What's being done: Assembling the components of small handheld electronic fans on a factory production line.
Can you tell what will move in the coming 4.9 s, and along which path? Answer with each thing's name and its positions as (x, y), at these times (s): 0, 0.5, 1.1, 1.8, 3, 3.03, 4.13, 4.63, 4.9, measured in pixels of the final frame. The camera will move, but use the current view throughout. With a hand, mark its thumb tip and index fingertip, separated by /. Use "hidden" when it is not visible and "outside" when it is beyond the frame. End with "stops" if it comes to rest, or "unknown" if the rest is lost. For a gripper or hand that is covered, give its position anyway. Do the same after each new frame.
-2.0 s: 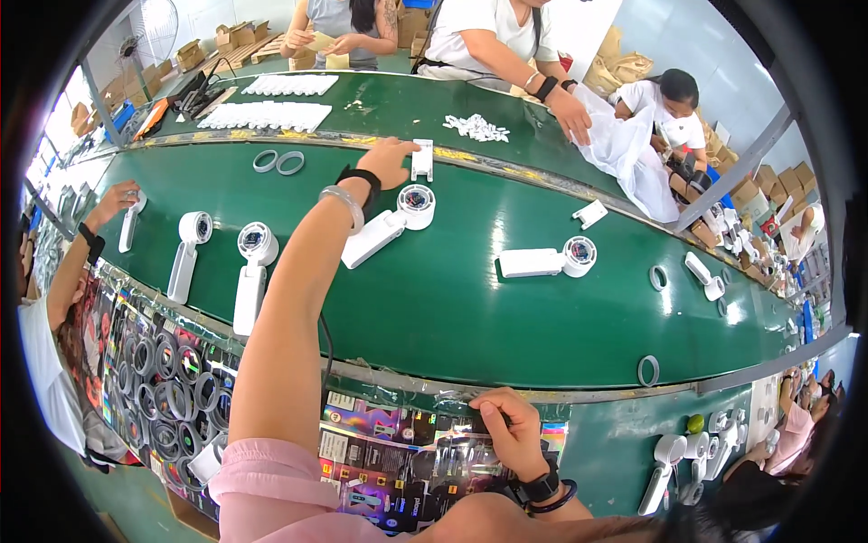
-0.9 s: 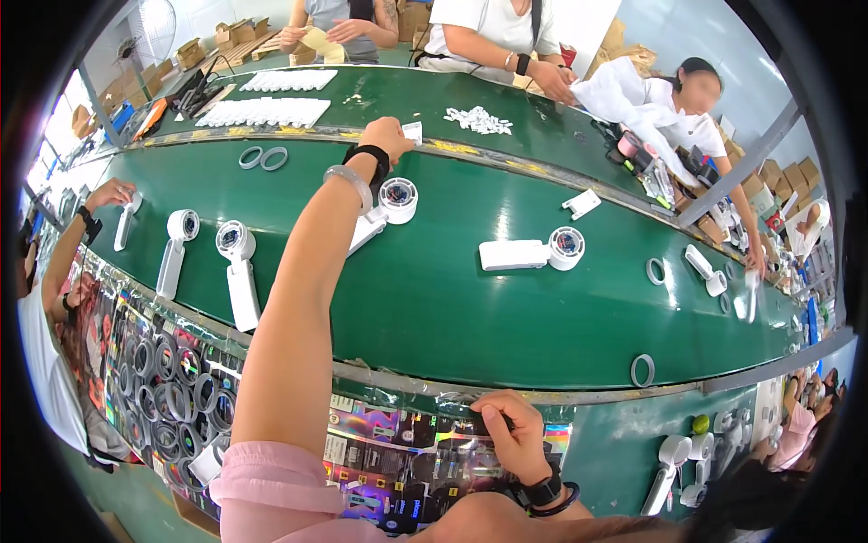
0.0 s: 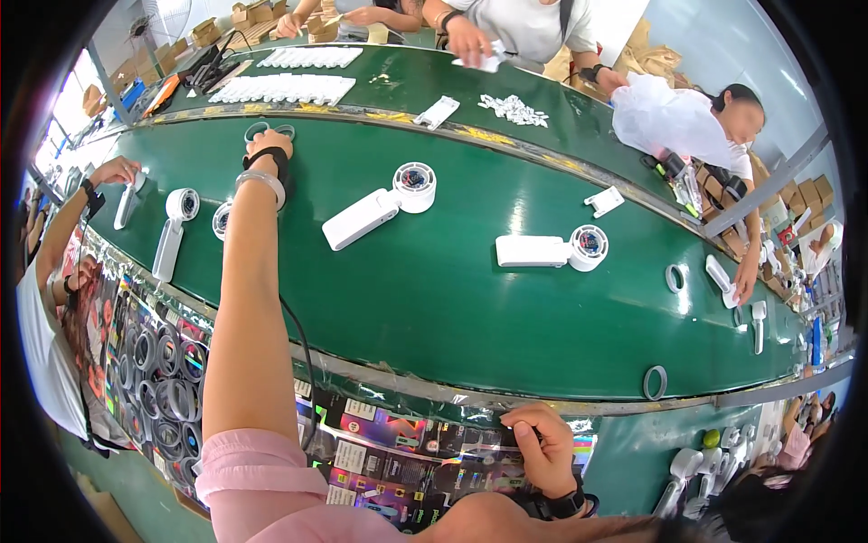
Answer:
gray plastic ring: (283, 133) (288, 143) (101, 409) hidden hidden hidden hidden hidden hidden
gray plastic ring: (655, 383) (655, 383) (655, 383) (655, 383) (655, 383) (655, 383) hidden (568, 229) (414, 270)
gray plastic ring: (674, 278) (674, 278) (674, 278) (674, 278) (674, 278) (674, 278) (640, 317) (570, 231) (419, 272)
white handheld fan: (552, 250) (552, 250) (552, 250) (552, 250) (439, 262) (437, 262) (376, 241) stops
left hand: (287, 137)/(269, 135) (307, 141)/(279, 135) (224, 169)/(223, 151) (159, 262)/(151, 237) (422, 266)/(392, 229) (423, 264)/(394, 226) (602, 281)/(602, 270) (523, 206)/(510, 197) (380, 235)/(378, 211)
right hand: (516, 424)/(509, 420) (519, 423)/(511, 420) (523, 402)/(513, 405) (503, 396)/(492, 396) (501, 406)/(495, 403) (501, 404)/(495, 403) (498, 402)/(495, 403) (502, 410)/(495, 409) (508, 403)/(500, 404)

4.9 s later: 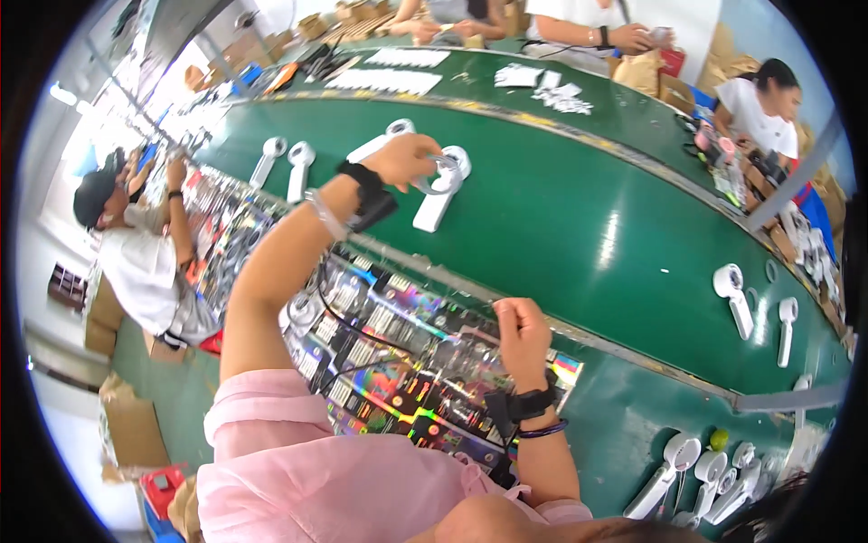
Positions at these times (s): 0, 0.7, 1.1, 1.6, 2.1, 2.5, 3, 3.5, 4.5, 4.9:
gray plastic ring: (774, 332) (774, 332) (774, 332) (774, 332) (774, 332) (738, 282) (702, 258) (702, 258) (702, 249) (614, 286)
gray plastic ring: (770, 271) (770, 271) (770, 271) (770, 271) (770, 271) (770, 271) (770, 271) (751, 246) (741, 256) (493, 251)
left hand: (436, 171)/(440, 160) (199, 246)/(190, 226) (265, 227)/(265, 214) (502, 346)/(510, 350) (493, 343)/(511, 349) (490, 349)/(509, 356) (484, 352)/(507, 355) (479, 357)/(502, 361) (486, 341)/(508, 352) (515, 350)/(534, 363)
right hand: (507, 304)/(503, 307) (500, 307)/(495, 310) (503, 295)/(501, 294) (637, 288)/(653, 277) (727, 306)/(739, 304) (722, 286)/(731, 285) (717, 281)/(743, 271) (727, 265)/(752, 251) (714, 255)/(718, 264) (602, 269)/(612, 265)

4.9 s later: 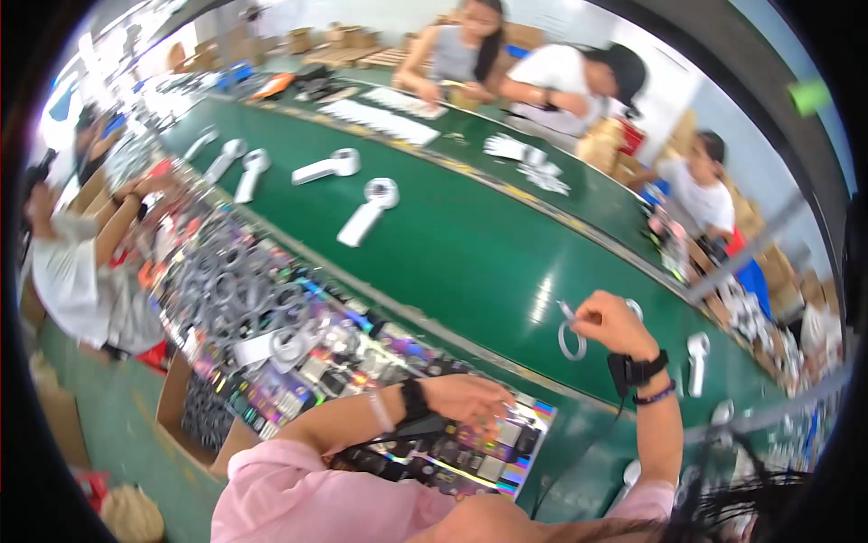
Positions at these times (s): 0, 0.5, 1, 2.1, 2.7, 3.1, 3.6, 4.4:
gray plastic ring: (572, 341) (360, 353) (347, 354) (347, 354) (347, 354) (347, 354) (347, 354) (361, 361)
gray plastic ring: (567, 314) (269, 328) hidden hidden hidden hidden hidden hidden
white handheld fan: (633, 310) (633, 310) (633, 310) (633, 310) (600, 306) (588, 319) (492, 395) (495, 379)
left hand: (496, 395)/(511, 406) (518, 392)/(526, 402) (522, 391)/(528, 401) (494, 397)/(508, 401) (498, 391)/(512, 397) (505, 370)/(520, 382) (491, 336)/(523, 368) (481, 334)/(502, 365)
right hand: (574, 326)/(581, 323) (330, 337)/(331, 324) (404, 379)/(403, 371) (469, 429)/(468, 421) (601, 335)/(629, 320) (582, 335)/(598, 347) (495, 430)/(512, 420) (307, 397)/(297, 358)

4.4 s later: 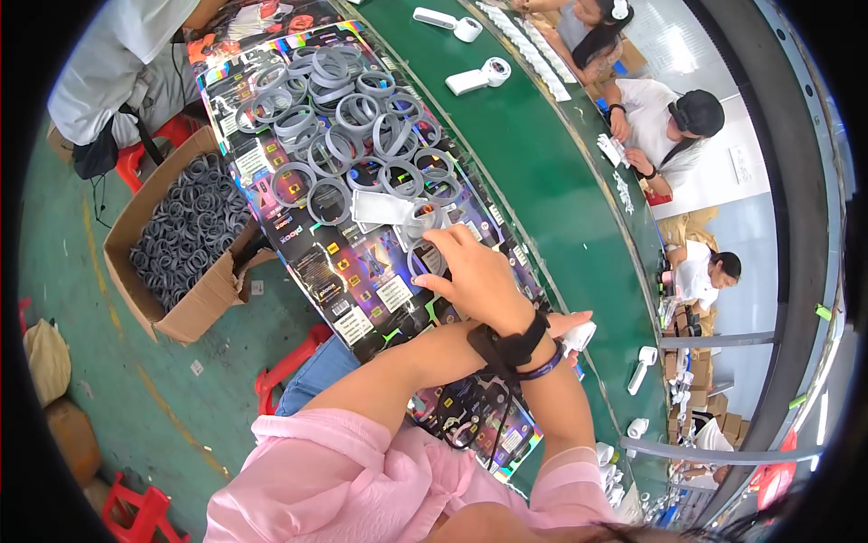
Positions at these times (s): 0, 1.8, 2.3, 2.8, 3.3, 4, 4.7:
gray plastic ring: (427, 259) (550, 378) (549, 396) (534, 400) (536, 402) (550, 402) (541, 416)
white handheld fan: (578, 338) (570, 355) stops
right hand: (423, 286)/(433, 238) (592, 377)/(574, 362) (595, 385)/(574, 372) (594, 385)/(561, 374) (595, 391)/(568, 376) (598, 396)/(592, 395) (589, 420)/(573, 451)

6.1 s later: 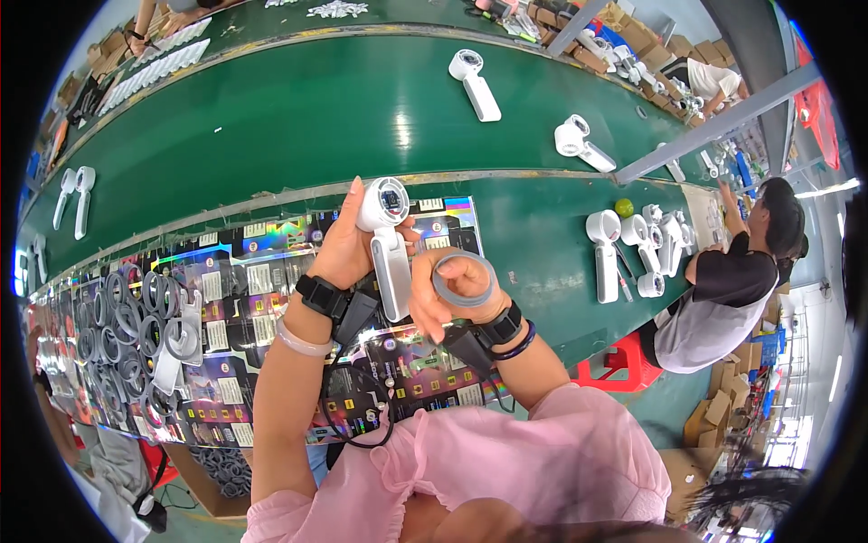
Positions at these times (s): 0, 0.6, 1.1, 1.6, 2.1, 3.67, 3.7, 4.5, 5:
gray plastic ring: (462, 280) (450, 246) (446, 240) (422, 242) (452, 221) (458, 216) (459, 215) (419, 225) (420, 228)
left hand: (351, 180)/(399, 196) (350, 180)/(397, 194) (351, 178)/(397, 194) (349, 180)/(395, 195) (349, 181)/(399, 198) (350, 179)/(397, 198) (350, 179)/(397, 198) (361, 185)/(411, 207) (369, 191)/(415, 214)
right hand: (448, 264)/(432, 302) (453, 219)/(431, 248) (447, 220)/(412, 228) (439, 216)/(419, 209) (450, 223)/(458, 201) (504, 198)/(425, 206) (503, 198)/(425, 205) (427, 254)/(422, 203) (430, 253)/(410, 222)

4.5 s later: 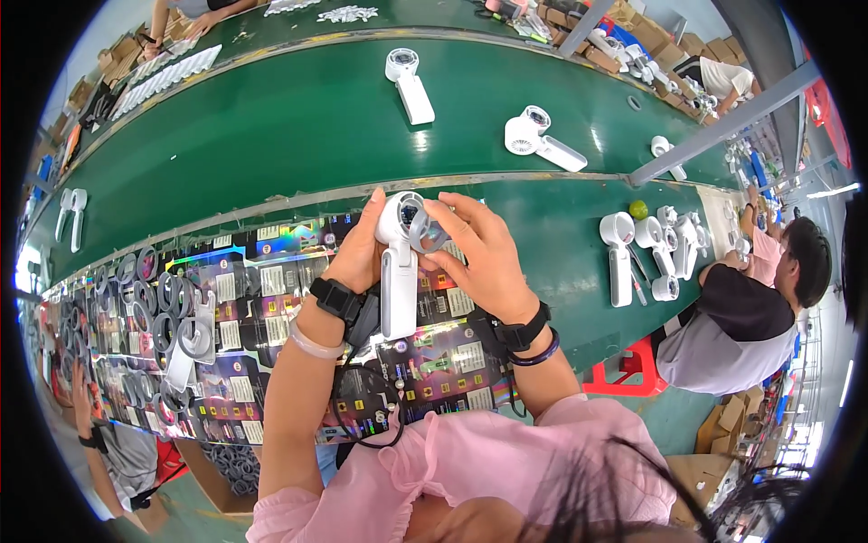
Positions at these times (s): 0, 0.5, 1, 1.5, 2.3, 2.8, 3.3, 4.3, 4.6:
gray plastic ring: (430, 228) (430, 231) (423, 239) (431, 237) (428, 230) (429, 240) (425, 237) (449, 255) (447, 259)
white handheld fan: (400, 262) (403, 266) (399, 269) (390, 263) (380, 262) (374, 249) (376, 246) (390, 260) (410, 279)
left hand: (372, 189)/(423, 210) (380, 194)/(427, 216) (377, 199)/(418, 210) (355, 191)/(400, 200) (338, 186)/(402, 212) (327, 184)/(384, 192) (328, 183)/(382, 190) (356, 185)/(410, 215) (390, 202)/(434, 228)
right hand: (439, 256)/(432, 206) (440, 256)/(419, 224) (437, 266)/(408, 245) (441, 266)/(415, 246) (452, 238)/(452, 207) (461, 248)/(462, 240) (455, 251)/(454, 239) (461, 241)/(462, 218) (460, 252)/(461, 229)

